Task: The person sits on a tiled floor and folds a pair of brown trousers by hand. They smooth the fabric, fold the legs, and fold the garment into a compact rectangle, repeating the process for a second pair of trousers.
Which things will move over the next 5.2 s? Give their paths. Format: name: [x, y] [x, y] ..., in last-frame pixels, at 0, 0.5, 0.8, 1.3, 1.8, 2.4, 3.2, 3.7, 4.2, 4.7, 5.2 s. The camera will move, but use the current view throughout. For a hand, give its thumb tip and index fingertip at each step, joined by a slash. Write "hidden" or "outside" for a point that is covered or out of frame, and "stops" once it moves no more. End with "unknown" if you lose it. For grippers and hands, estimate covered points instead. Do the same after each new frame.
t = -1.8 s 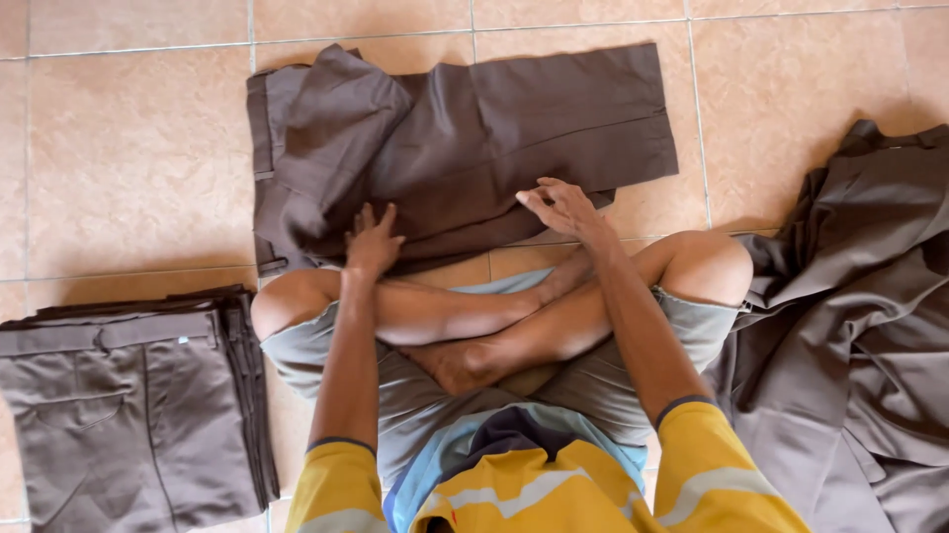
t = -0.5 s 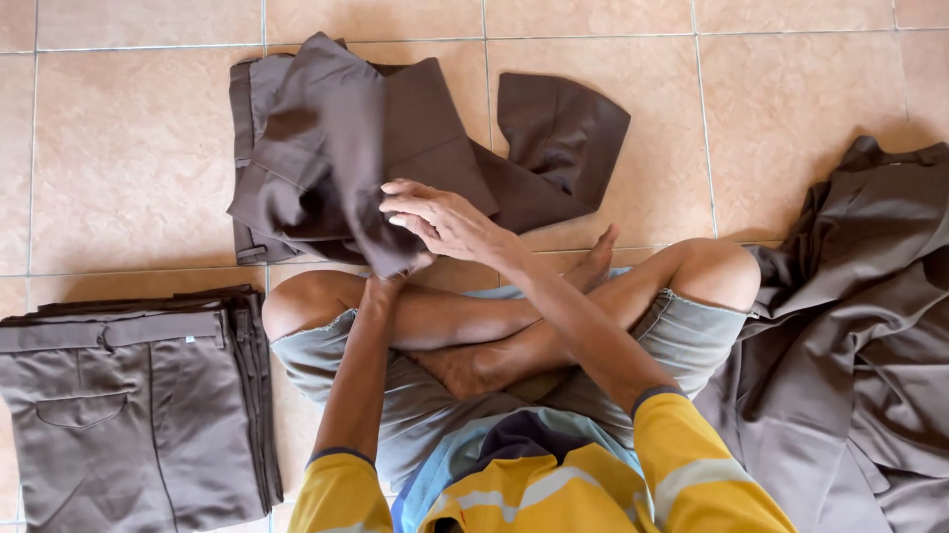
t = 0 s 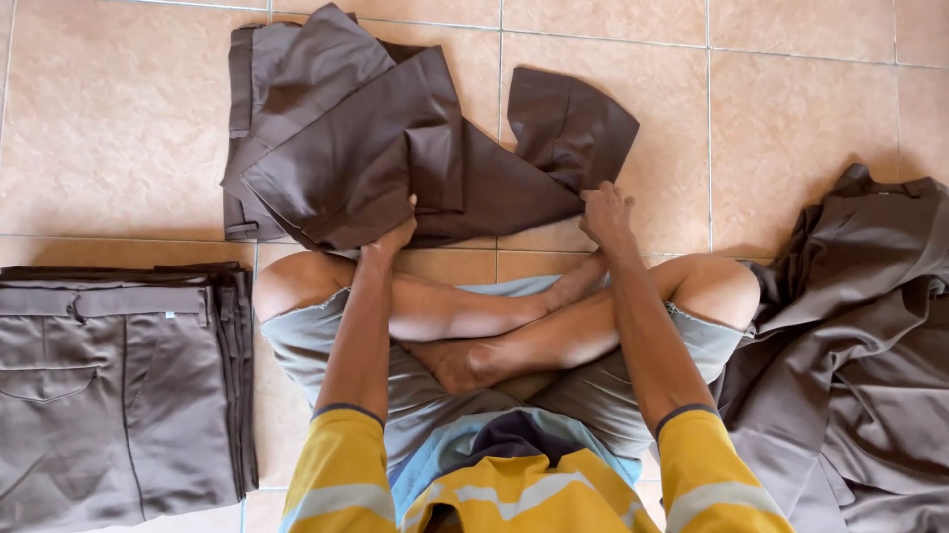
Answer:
brown trousers: [393, 148] [375, 154] [364, 160] [369, 161] [377, 162] [385, 162] [396, 167] [401, 174] [403, 171] [398, 159] [429, 143]
left hand: [391, 200]/[389, 181] [376, 185]/[350, 171] [371, 177]/[333, 170] [368, 183]/[341, 181] [404, 188]/[351, 187] [400, 176]/[345, 181] [324, 151]/[352, 186] [529, 256]/[526, 237] [512, 281]/[514, 255] [408, 208]/[414, 204] [365, 185]/[377, 155]
right hand: [589, 217]/[582, 201] [553, 235]/[565, 192] [610, 160]/[616, 156] [622, 135]/[647, 115] [580, 191]/[651, 163] [649, 173]/[669, 177] [555, 207]/[578, 171] [601, 153]/[593, 180] [521, 219]/[522, 189] [627, 128]/[631, 131] [656, 138]/[658, 143]

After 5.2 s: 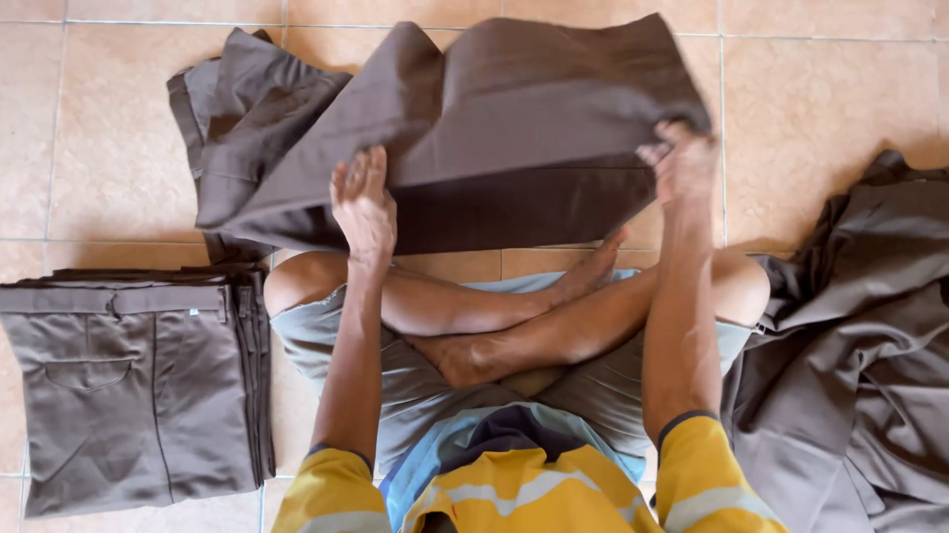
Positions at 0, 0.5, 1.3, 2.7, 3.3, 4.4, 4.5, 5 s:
brown trousers: [430, 136] [429, 160] [428, 166] [386, 164] [375, 152] [458, 145] [458, 145] [448, 143]
left hand: [369, 178]/[380, 150] [421, 247]/[424, 224] [454, 248]/[441, 209] [508, 258]/[506, 244] [518, 259]/[506, 253] [473, 203]/[471, 202] [478, 198]/[473, 200] [458, 203]/[449, 199]
right hand: [658, 123]/[660, 127] [646, 189]/[652, 187] [660, 191]/[677, 184] [578, 119]/[580, 118] [569, 165]/[579, 160] [521, 185]/[517, 172] [553, 169]/[549, 158] [626, 165]/[644, 167]

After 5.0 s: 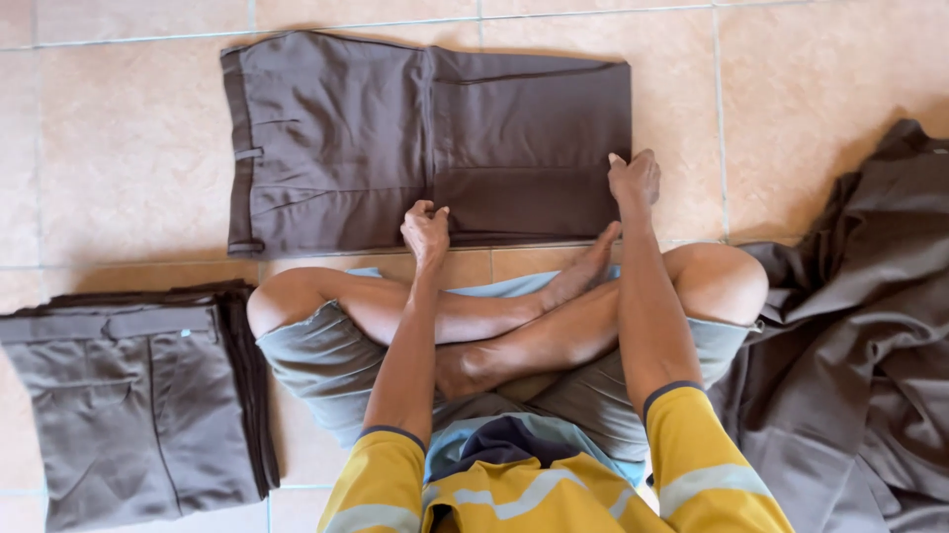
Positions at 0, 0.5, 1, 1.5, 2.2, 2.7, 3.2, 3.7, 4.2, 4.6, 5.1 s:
brown trousers: [430, 148] [433, 147] [430, 144] [409, 167] [433, 151] [447, 150] [445, 149] [440, 149] [445, 153] [411, 153] [412, 135]
left hand: [444, 210]/[435, 206] [442, 206]/[437, 208] [445, 211]/[446, 189] [476, 230]/[497, 231] [478, 236]/[493, 238] [367, 192]/[362, 198] [367, 192]/[366, 202] [361, 190]/[345, 205] [377, 182]/[358, 186] [380, 146]/[361, 136] [464, 229]/[476, 208]
right hand: [617, 157]/[637, 158] [619, 167]/[634, 170] [629, 130]/[643, 132] [451, 86]/[464, 73] [538, 171]/[554, 168] [556, 165]/[567, 170] [553, 162]/[558, 176] [507, 170]/[525, 142] [507, 169]/[527, 145] [413, 92]/[424, 82] [518, 163]/[509, 163]

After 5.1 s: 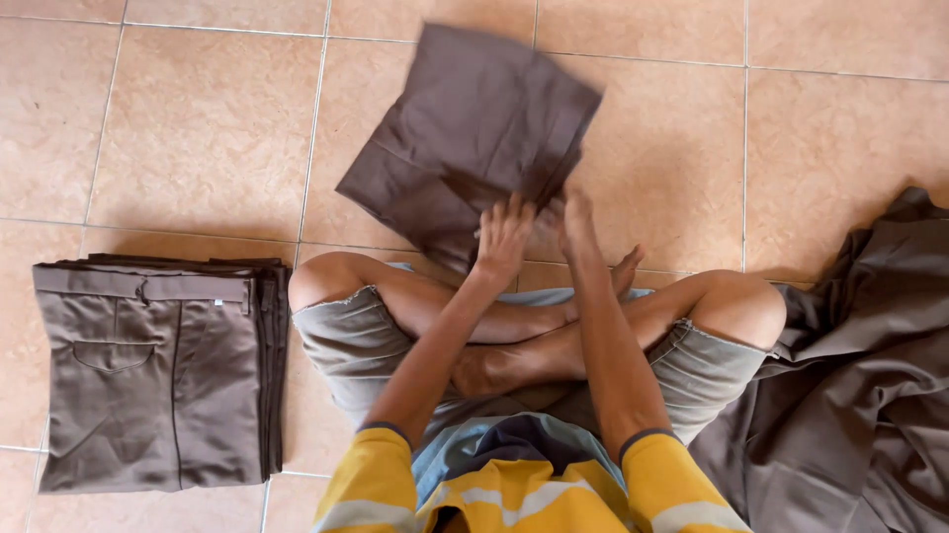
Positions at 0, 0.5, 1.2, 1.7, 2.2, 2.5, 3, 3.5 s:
brown trousers: [472, 141] [484, 144] [488, 147] [512, 142] [508, 151] stops
left hand: [511, 233]/[528, 213] [502, 259]/[492, 228] [413, 208]/[398, 204] [469, 236]/[460, 236] [431, 182]/[410, 198] [392, 144]/[391, 152] [393, 148]/[386, 159] [462, 236]/[432, 211]
right hand: [564, 181]/[553, 180] [555, 198]/[569, 200] [565, 215]/[582, 213] [561, 211]/[570, 181] [511, 289]/[492, 267] [517, 298]/[493, 275] [520, 302]/[496, 278] [519, 289]/[498, 278]

